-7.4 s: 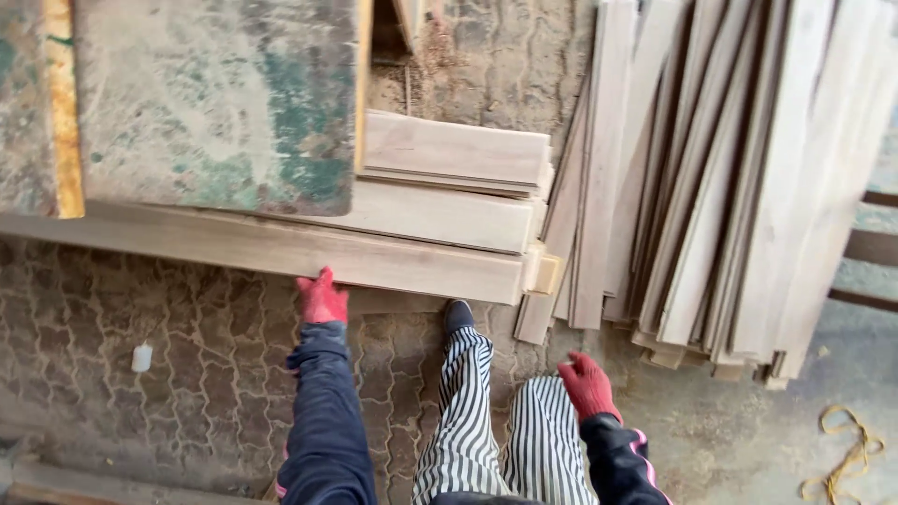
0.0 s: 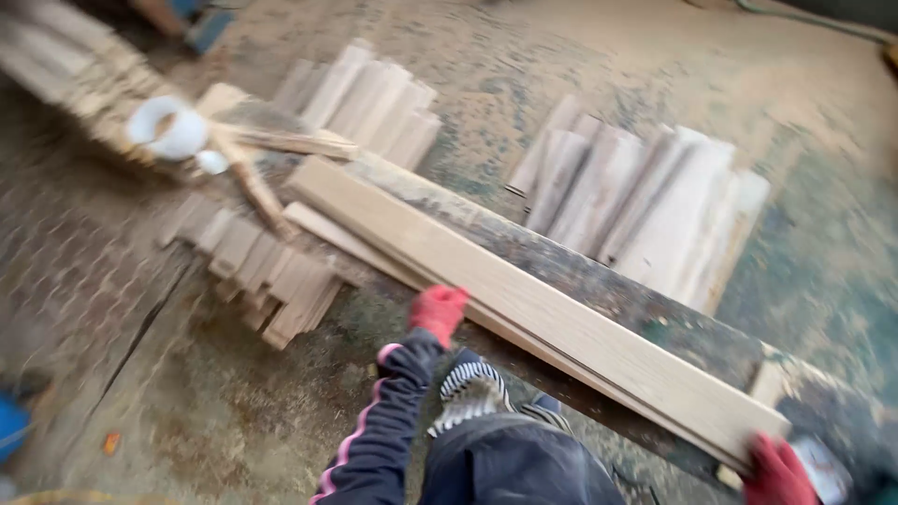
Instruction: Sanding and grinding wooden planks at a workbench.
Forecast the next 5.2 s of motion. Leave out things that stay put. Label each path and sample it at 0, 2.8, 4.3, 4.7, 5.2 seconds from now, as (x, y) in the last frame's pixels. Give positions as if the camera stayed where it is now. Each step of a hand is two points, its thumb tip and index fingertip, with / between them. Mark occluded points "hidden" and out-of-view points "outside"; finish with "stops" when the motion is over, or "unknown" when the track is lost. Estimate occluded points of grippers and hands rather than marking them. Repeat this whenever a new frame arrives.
long pale wooden plank: (526, 306) (479, 280) stops
teal and silver angle grinder: (824, 474) (531, 474) (401, 298) (419, 295) (479, 317)

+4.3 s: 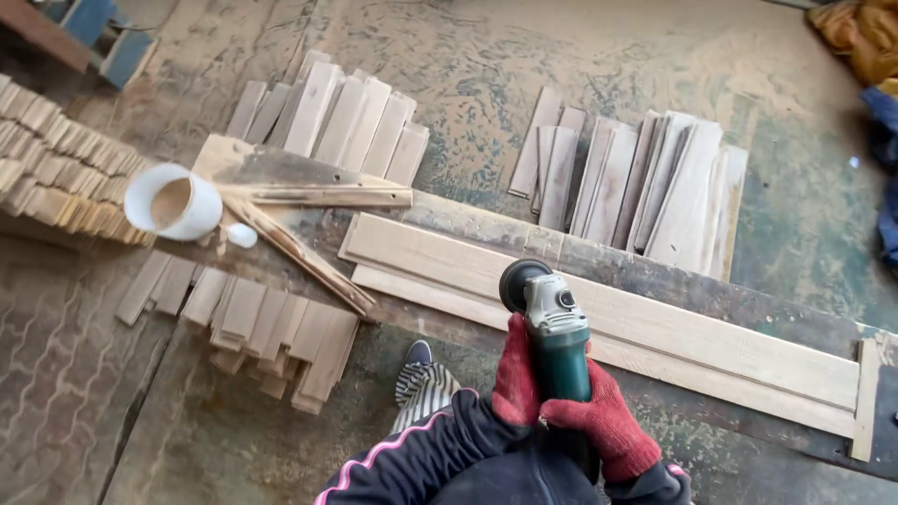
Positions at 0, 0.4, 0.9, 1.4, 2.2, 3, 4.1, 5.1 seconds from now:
teal and silver angle grinder: (558, 344) (536, 324) (594, 333) (589, 325) (529, 298) (430, 255) (380, 246) (401, 241)
left hand: (520, 324)/(566, 325) (551, 348)/(551, 333) (612, 370)/(594, 348) (607, 360)/(593, 338) (547, 327)/(537, 310) (455, 279)/(448, 269) (415, 257)/(408, 252) (434, 254)/(426, 249)
right hand: (552, 413)/(550, 368) (517, 415)/(527, 389) (567, 410)/(581, 394) (569, 387)/(575, 380) (513, 357)/(524, 349) (427, 316)/(438, 305) (364, 301)/(387, 294) (384, 293)/(407, 288)

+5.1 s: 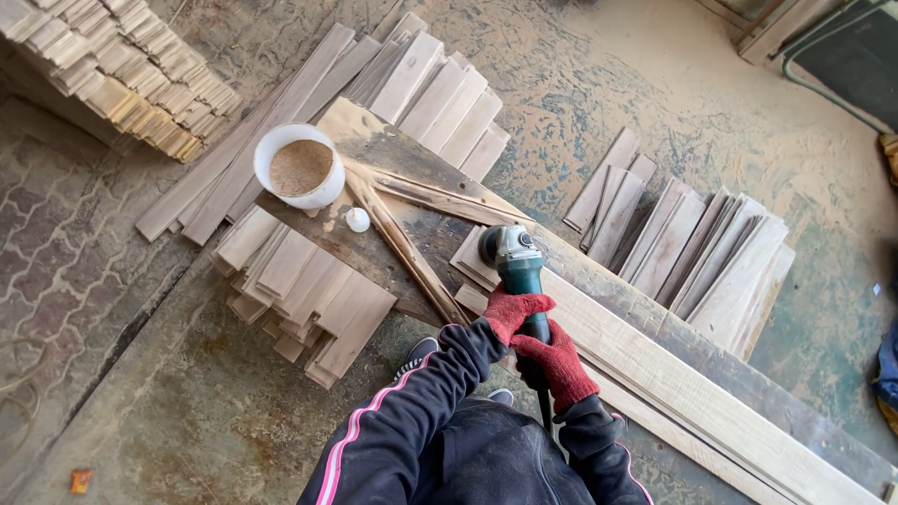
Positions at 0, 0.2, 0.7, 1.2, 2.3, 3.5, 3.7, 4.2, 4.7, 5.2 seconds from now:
teal and silver angle grinder: (521, 279) (560, 303) (675, 397) (635, 369) (550, 313) (554, 305) (517, 283) (568, 324) (552, 319) (581, 329)
left hand: (544, 299)/(526, 286) (574, 325)/(556, 307) (688, 435)/(668, 410) (654, 407)/(638, 384) (566, 339)/(552, 323) (572, 327)/(552, 310) (539, 301)/(520, 289) (584, 345)/(566, 328) (574, 349)/(560, 334) (603, 363)/(586, 344)
right hand: (511, 339)/(527, 335) (544, 362)/(558, 361) (639, 445)/(640, 438) (607, 425)/(612, 416) (531, 374)/(547, 368) (538, 365)/(553, 361) (503, 349)/(520, 340) (550, 389)/(566, 382) (548, 388)/(551, 367) (569, 395)/(573, 378)

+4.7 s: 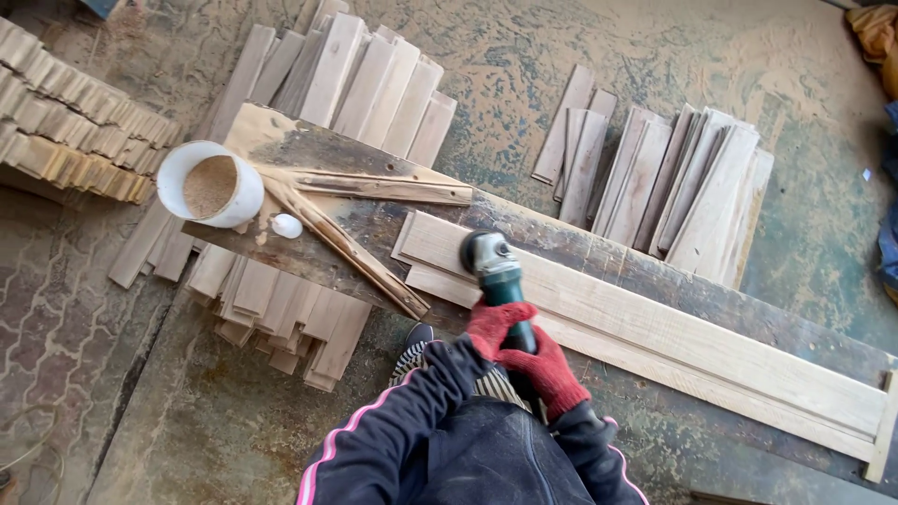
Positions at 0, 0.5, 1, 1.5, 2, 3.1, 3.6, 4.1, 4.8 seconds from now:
teal and silver angle grinder: (501, 288) (533, 291) (501, 269) (455, 260) (624, 330) (532, 300) (419, 265) (456, 277) (627, 337)
left hand: (527, 313)/(514, 300) (558, 320)/(543, 304) (526, 286)/(509, 275) (484, 275)/(468, 271) (637, 360)/(621, 339) (554, 323)/(539, 306) (449, 274)/(436, 270) (484, 287)/(468, 280) (648, 371)/(630, 353)
right hand: (504, 358)/(509, 335) (527, 360)/(534, 341) (488, 339)/(507, 326) (453, 328)/(470, 308) (597, 395)/(612, 380) (522, 368)/(530, 349) (415, 338)/(431, 316) (456, 352)/(470, 329) (602, 401)/(605, 386)

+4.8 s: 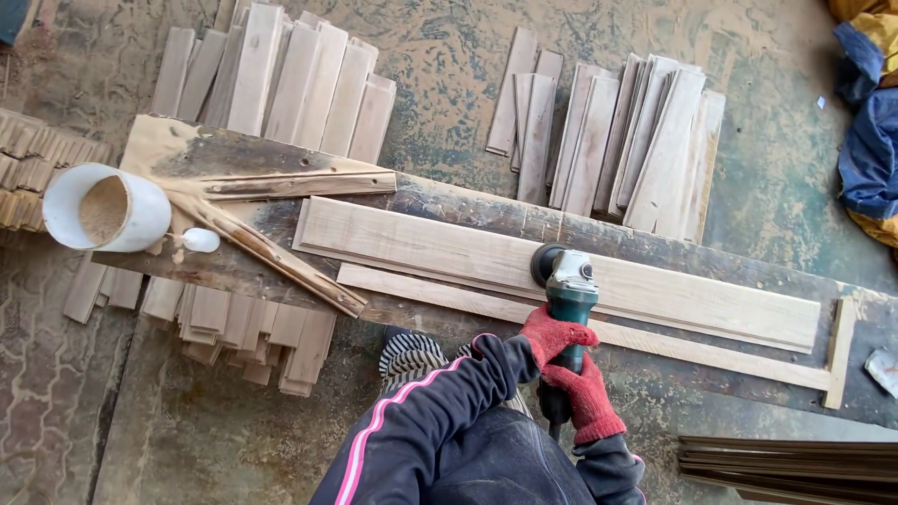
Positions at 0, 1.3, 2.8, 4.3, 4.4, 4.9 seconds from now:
teal and silver angle grinder: (570, 307) (411, 266) (404, 254) (371, 256) (401, 260) (538, 307)
left hand: (588, 339)/(575, 323) (440, 276)/(429, 270) (435, 260)/(423, 255) (400, 260)/(394, 256) (420, 271)/(421, 265) (555, 325)/(546, 311)
right hand: (551, 374)/(555, 358) (398, 345)/(418, 321) (388, 332)/(409, 313) (371, 330)/(393, 313) (411, 332)/(423, 313) (528, 369)/(533, 364)

